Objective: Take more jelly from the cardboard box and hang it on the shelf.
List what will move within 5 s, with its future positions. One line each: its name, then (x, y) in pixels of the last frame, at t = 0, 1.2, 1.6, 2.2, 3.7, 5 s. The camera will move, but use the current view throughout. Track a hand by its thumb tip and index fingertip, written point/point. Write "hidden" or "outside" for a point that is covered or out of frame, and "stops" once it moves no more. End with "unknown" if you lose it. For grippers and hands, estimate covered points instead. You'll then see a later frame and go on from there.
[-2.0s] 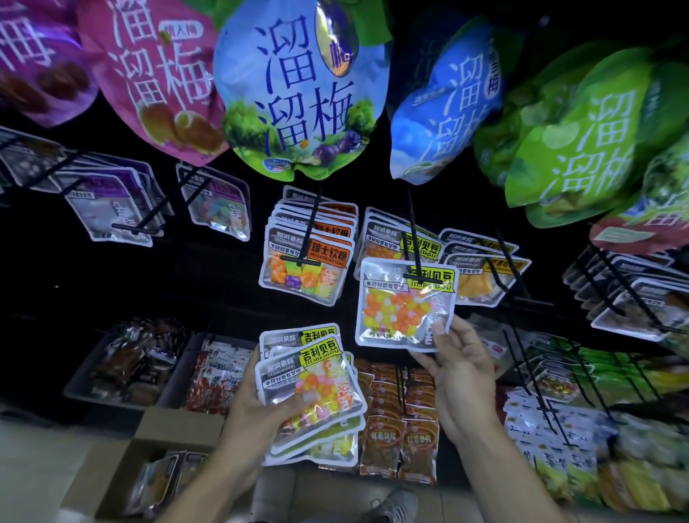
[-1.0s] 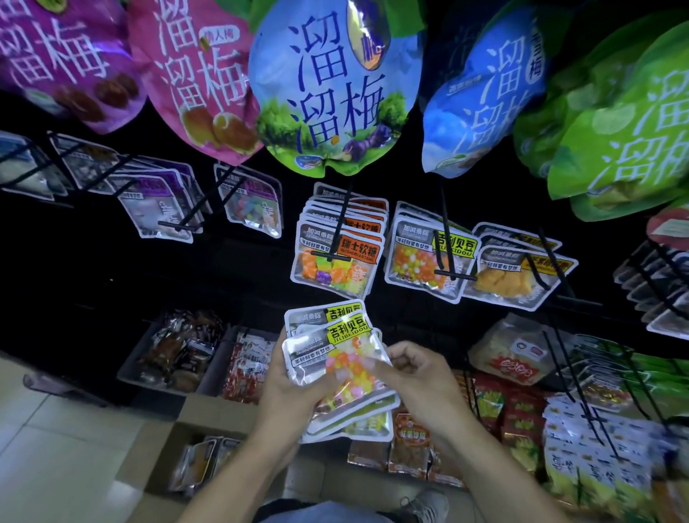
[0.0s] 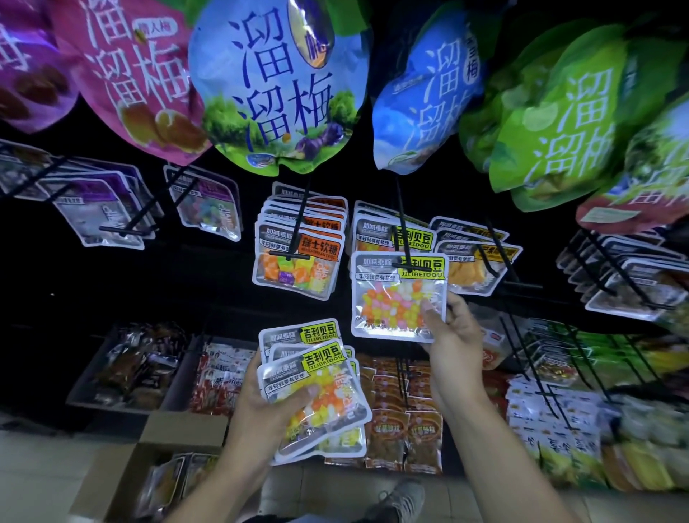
jelly bean packet with yellow label: (399, 295) (384, 253) (384, 253) (384, 253) hidden hidden
jelly bean packet with yellow label: (317, 397) (319, 378) (365, 347) (396, 301) (388, 248) (388, 248)
jelly bean packet with yellow label: hidden hidden (329, 419) (302, 390) (368, 326) (360, 289)
jelly bean packet with yellow label: hidden hidden hidden hidden (302, 378) (286, 371)
jelly bean packet with yellow label: hidden hidden hidden hidden (285, 325) (269, 321)
left hand: (321, 387)/(274, 339) (327, 378)/(295, 332) (308, 379)/(279, 341) (277, 367)/(277, 350) (288, 362)/(274, 341) (272, 361)/(259, 341)
right hand: (423, 304)/(421, 296) (342, 369)/(358, 334) (393, 336)/(384, 336) (430, 297)/(425, 296) (406, 320)/(412, 302) (412, 291)/(422, 275)

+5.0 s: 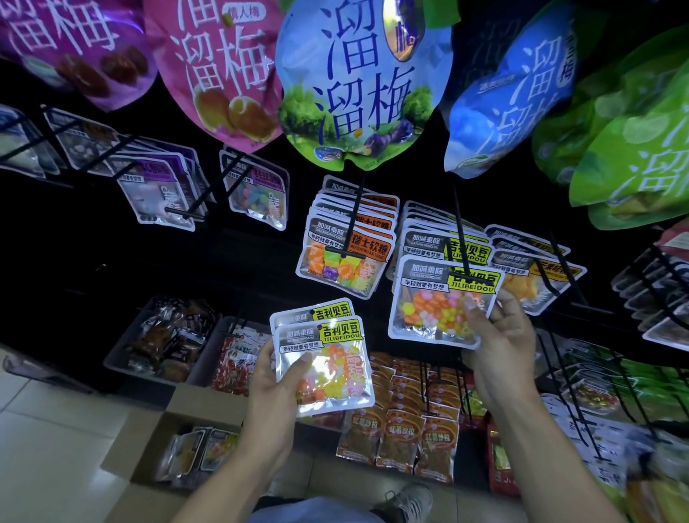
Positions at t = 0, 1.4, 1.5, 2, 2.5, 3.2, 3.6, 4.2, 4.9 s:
jelly bean packet with yellow label: (444, 302) (459, 278) (459, 278) (459, 278) (459, 278) (459, 278) hidden hidden hidden
jelly bean packet with yellow label: (325, 367) (363, 374) (372, 377) (475, 327) (443, 299) (442, 297) (439, 281) (439, 281) hidden
jelly bean packet with yellow label: (311, 315) (338, 315) (343, 316) (346, 360) (332, 369) (338, 376) (381, 350) (429, 303) (426, 294)
left hand: (312, 356)/(300, 334) (353, 366)/(332, 334) (361, 372)/(336, 336) (337, 370)/(323, 341) (319, 381)/(309, 355) (325, 386)/(316, 364) (372, 357)/(358, 322) (420, 306)/(416, 285) (423, 315)/(390, 263)
right hand: (463, 301)/(475, 286) (382, 367)/(399, 356) (390, 371)/(414, 352) (500, 323)/(500, 310) (468, 286)/(465, 293) (467, 286)/(466, 288) (453, 315)/(452, 315) (477, 291)/(477, 298) (472, 283)/(471, 293)

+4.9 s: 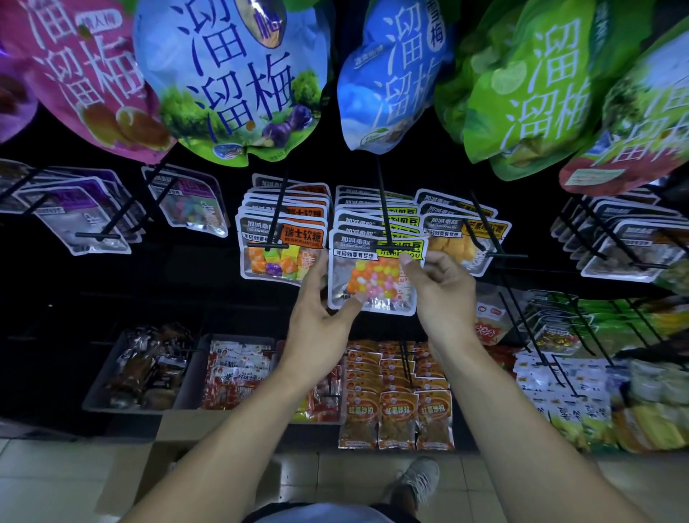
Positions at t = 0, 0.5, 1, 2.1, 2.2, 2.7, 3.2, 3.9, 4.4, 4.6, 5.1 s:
mango jelly packets: hidden hidden hidden hidden hidden hidden (131, 498) (186, 479) (170, 484) (146, 504) outside
left hand: (363, 292)/(326, 248) (369, 296)/(329, 244) (368, 300)/(329, 246) (371, 307)/(331, 263) (366, 317)/(330, 274) (251, 462)/(225, 450) outside (182, 508)/(157, 495) (169, 502)/(149, 495) (169, 500)/(123, 495) outside
right hand: (403, 253)/(408, 263) (408, 250)/(411, 266) (407, 254)/(411, 273) (401, 269)/(404, 259) (397, 282)/(391, 274) (284, 410)/(284, 402) (209, 514)/(208, 505) (178, 479)/(215, 459) (186, 471)/(189, 472) (171, 485)/(171, 489) (181, 477)/(175, 476)

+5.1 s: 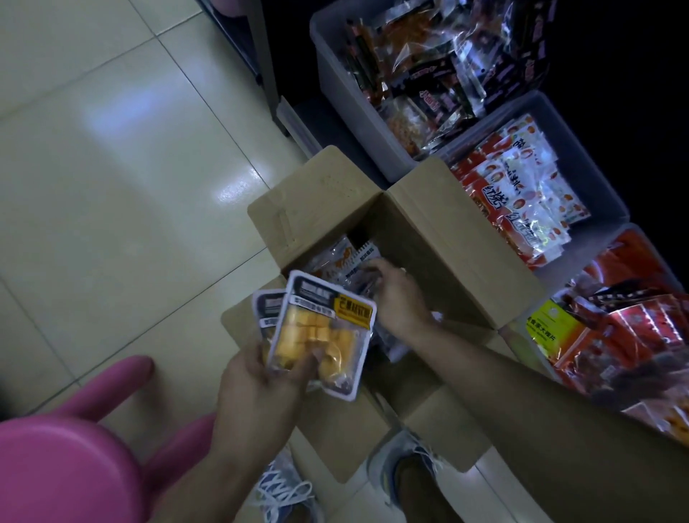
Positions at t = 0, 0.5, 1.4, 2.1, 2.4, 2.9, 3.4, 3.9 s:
mango jelly packets: (319, 334) (281, 333) hidden hidden hidden hidden hidden hidden
left hand: (318, 354)/(307, 342) (287, 358)/(272, 348) unknown
right hand: (364, 278)/(354, 266) (377, 311)/(366, 294) unknown

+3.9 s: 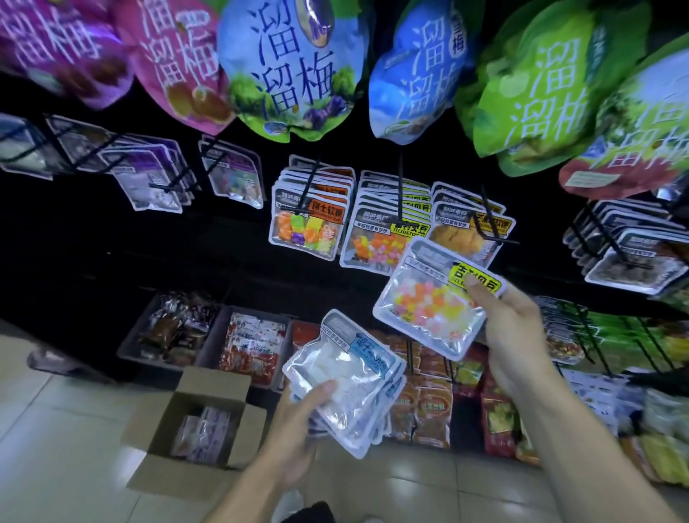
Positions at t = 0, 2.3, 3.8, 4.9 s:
jelly bean packet with yellow label: (439, 299) (391, 262) (392, 247) (392, 247)
white coconut jelly packet with blue label: (344, 372) (323, 322) (448, 326) hidden
left hand: (342, 388)/(335, 383) (322, 345)/(323, 354) (415, 365)/(389, 339) unknown
right hand: (465, 279)/(456, 276) (406, 236)/(416, 236) (472, 324)/(468, 316) unknown

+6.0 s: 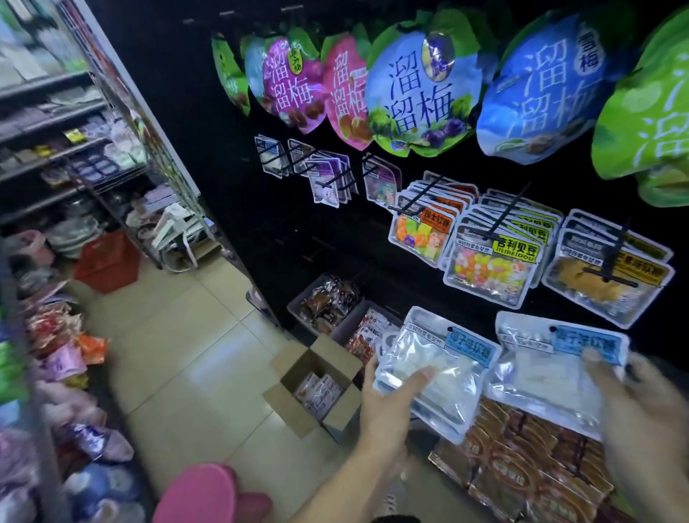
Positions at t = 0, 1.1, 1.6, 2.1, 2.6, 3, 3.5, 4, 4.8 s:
white coconut jelly packet with blue label: hidden (556, 410) (564, 409) (568, 400) (625, 380) (646, 379) outside outside outside
white coconut jelly packet with blue label: hidden hidden hidden hidden hidden (592, 409) (598, 396) (613, 405) (624, 405)

